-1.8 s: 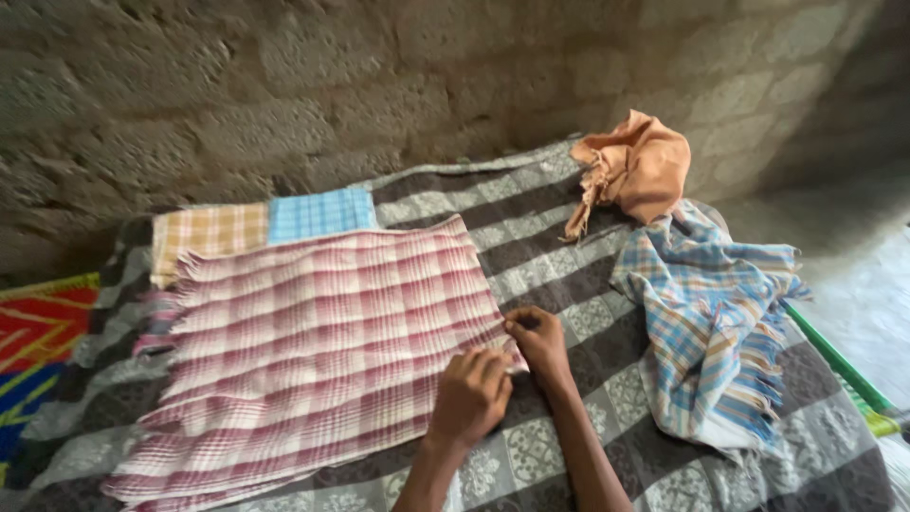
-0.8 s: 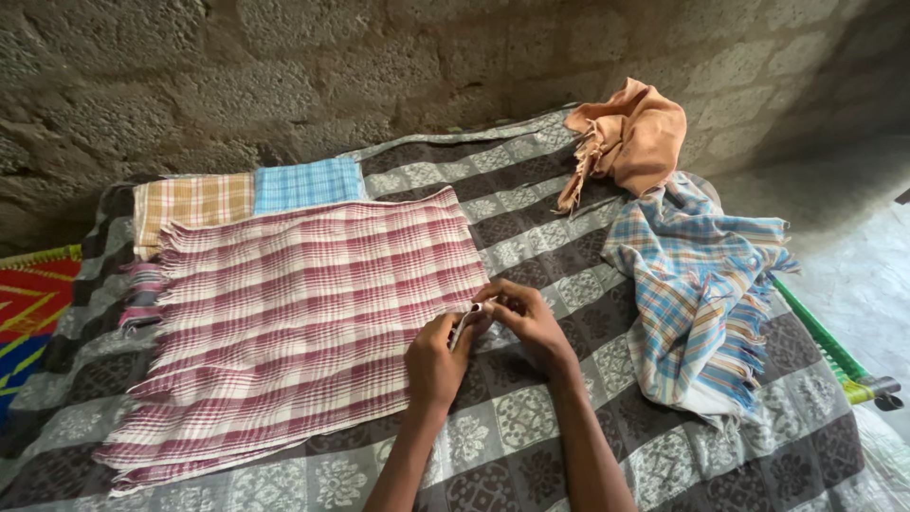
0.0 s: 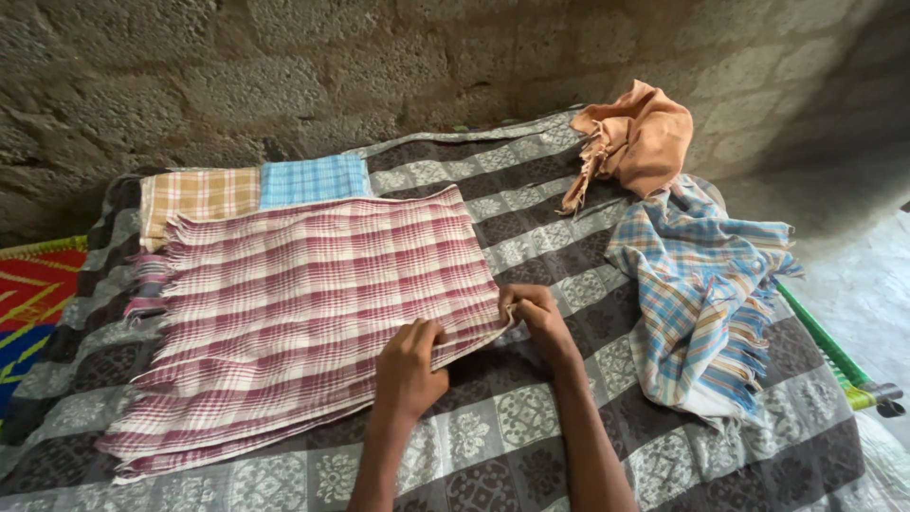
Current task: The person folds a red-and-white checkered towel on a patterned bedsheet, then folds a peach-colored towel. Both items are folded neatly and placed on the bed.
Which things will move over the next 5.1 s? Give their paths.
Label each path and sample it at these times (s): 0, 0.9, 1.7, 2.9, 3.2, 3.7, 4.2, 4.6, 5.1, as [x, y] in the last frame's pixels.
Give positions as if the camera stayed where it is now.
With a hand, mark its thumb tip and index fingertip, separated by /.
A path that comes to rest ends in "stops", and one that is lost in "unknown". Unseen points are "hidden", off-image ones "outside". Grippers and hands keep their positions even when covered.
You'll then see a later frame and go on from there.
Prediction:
left hand: [435, 360]/[438, 340] [447, 384]/[442, 366] [331, 394]/[336, 377] [177, 474]/[174, 453] [184, 439]/[140, 465] [152, 459]/[141, 463] [127, 461]/[98, 470] [122, 474]/[125, 458] [142, 480]/[122, 470]
right hand: [514, 312]/[506, 320] [422, 338]/[421, 332] [423, 346]/[428, 343] [314, 433]/[325, 425] [316, 424]/[320, 417] [319, 422]/[322, 414] [320, 421]/[324, 414] [335, 426]/[317, 423] [339, 436]/[322, 435]

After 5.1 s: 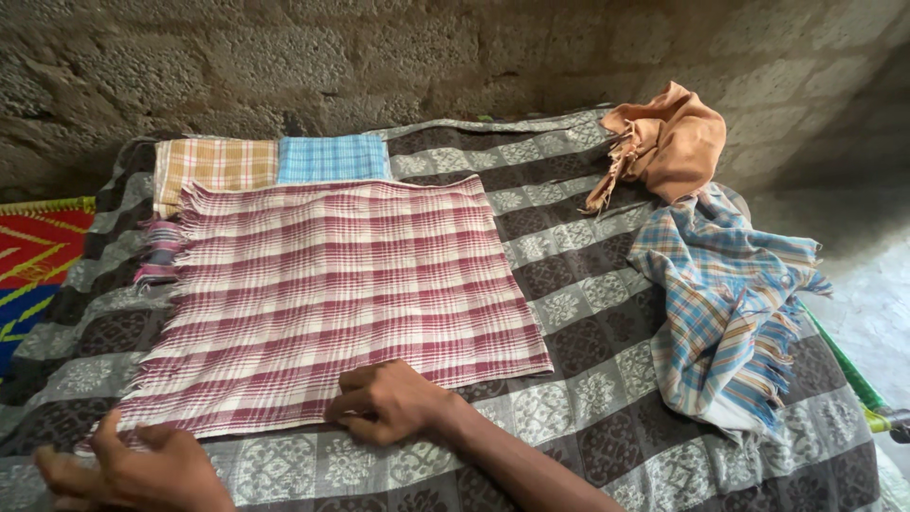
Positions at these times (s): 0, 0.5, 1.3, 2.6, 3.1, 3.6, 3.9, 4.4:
left hand: [142, 451]/[123, 438] [287, 370]/[277, 360] [432, 316]/[416, 298] [106, 431]/[102, 423] [106, 435]/[96, 425] [110, 439]/[93, 427] [222, 366]/[217, 357] [456, 311]/[432, 294]
right hand: [347, 420]/[329, 418] [368, 348]/[360, 347] [458, 297]/[462, 296] [424, 321]/[423, 315] [337, 456]/[305, 432] [353, 389]/[339, 390] [407, 332]/[406, 324] [467, 293]/[474, 276]

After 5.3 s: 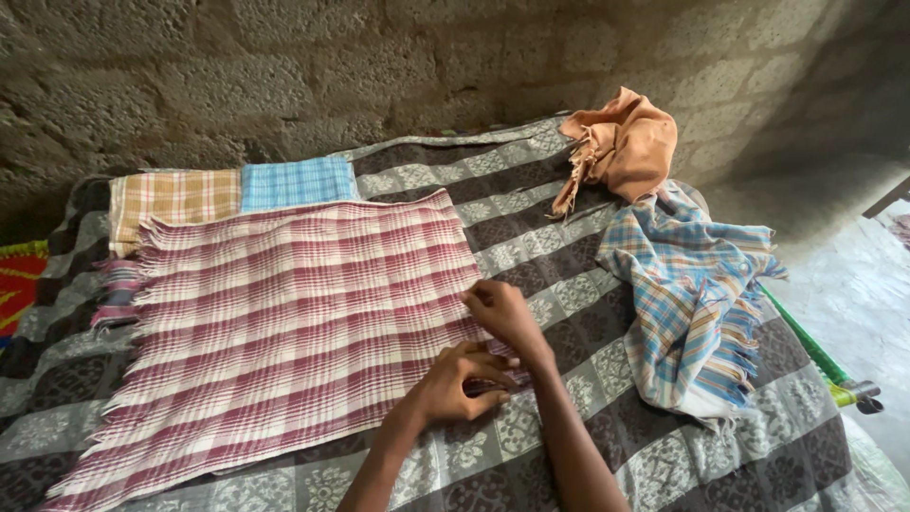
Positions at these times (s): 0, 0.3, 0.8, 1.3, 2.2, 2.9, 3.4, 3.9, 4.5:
red-and-white checkered towel: [301, 327] [300, 327] [294, 329] [289, 327] [295, 313] [308, 317] [315, 319] [315, 314] [318, 309]
left hand: [507, 403]/[511, 388] [476, 345]/[475, 345] [425, 354]/[403, 331] [406, 289]/[385, 253] [389, 249]/[381, 245] [391, 251]/[387, 226] [339, 242]/[328, 229] [317, 243]/[296, 226] [295, 234]/[263, 219]
right hand: [460, 297]/[469, 302] [447, 298]/[448, 280] [425, 321]/[439, 298] [420, 260]/[440, 255] [410, 237]/[416, 235] [417, 225]/[421, 217] [397, 224]/[406, 213] [347, 241]/[337, 218] [304, 237]/[304, 220]

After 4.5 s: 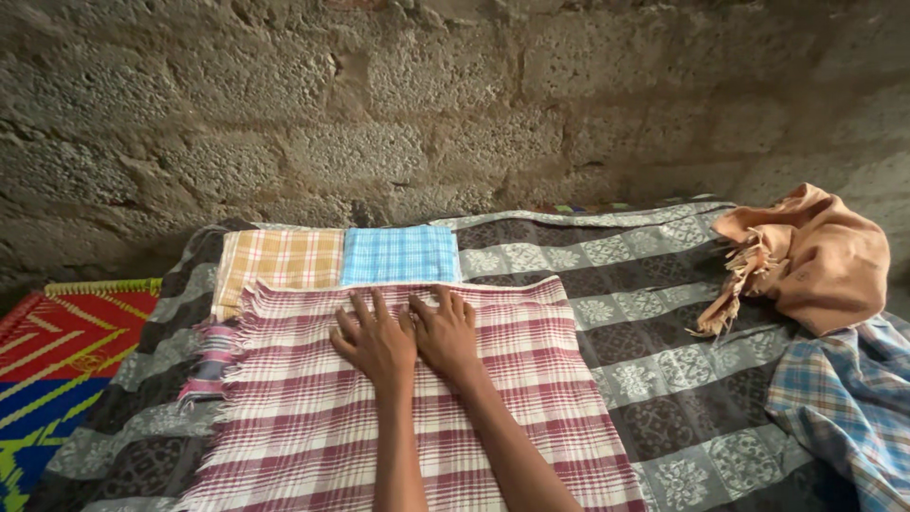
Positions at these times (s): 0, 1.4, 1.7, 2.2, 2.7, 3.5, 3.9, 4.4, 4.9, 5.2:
left hand: [403, 311]/[374, 291] [339, 301]/[303, 295] [432, 307]/[434, 308] [461, 319]/[463, 299] [457, 317]/[448, 288] [456, 319]/[447, 288] [451, 320]/[444, 289] [552, 387]/[546, 374] outside/[658, 499] outside
right hand: [413, 318]/[414, 298] [422, 313]/[441, 281] [441, 305]/[448, 280] [470, 311]/[483, 297] [473, 305]/[484, 290] [551, 298]/[562, 280] [569, 296]/[564, 282] [560, 317]/[555, 313] [572, 308]/[565, 287] [566, 314]/[561, 289]

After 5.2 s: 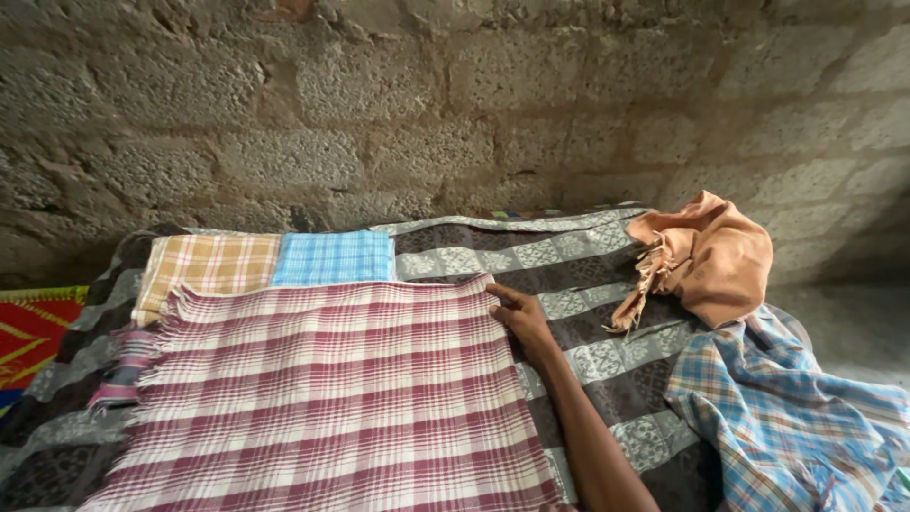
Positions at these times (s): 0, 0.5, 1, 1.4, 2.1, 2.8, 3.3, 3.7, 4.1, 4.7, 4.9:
red-and-white checkered towel: [333, 395] [393, 395] [420, 398] [394, 409] [364, 411] [351, 420] [344, 419] [327, 419] [328, 421] [333, 413] [337, 409]
left hand: [608, 503]/[595, 496] outside/[627, 510] [643, 507]/[634, 507] outside outside outside outside outside outside [242, 475]/[207, 453] [248, 468]/[214, 456]
right hand: [490, 311]/[486, 288] [533, 278]/[528, 257] [547, 270]/[536, 251] [484, 282]/[479, 265] [407, 303]/[402, 283] [322, 320]/[323, 307] [279, 321]/[278, 301] [257, 329]/[256, 301] [246, 350]/[247, 313] [371, 341]/[371, 322] [404, 328]/[408, 309]

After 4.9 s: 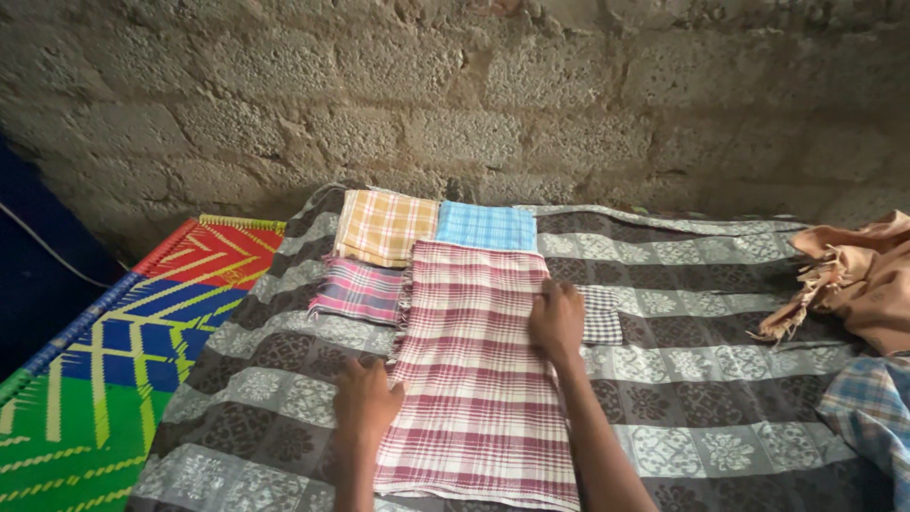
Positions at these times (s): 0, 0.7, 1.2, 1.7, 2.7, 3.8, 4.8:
red-and-white checkered towel: [475, 356] [465, 363] [481, 368] [555, 373] [574, 370] [578, 377] [574, 333]
left hand: [403, 384]/[376, 369] [567, 462]/[551, 448] [593, 488]/[591, 468] outside/[680, 462] [506, 379]/[486, 353] [518, 468]/[522, 457] [510, 383]/[513, 346]
right hand: [539, 298]/[544, 282] [528, 291]/[529, 268] [548, 286]/[547, 262] [615, 292]/[614, 267] [643, 304]/[637, 297] [666, 450]/[665, 398] [677, 363]/[671, 348]

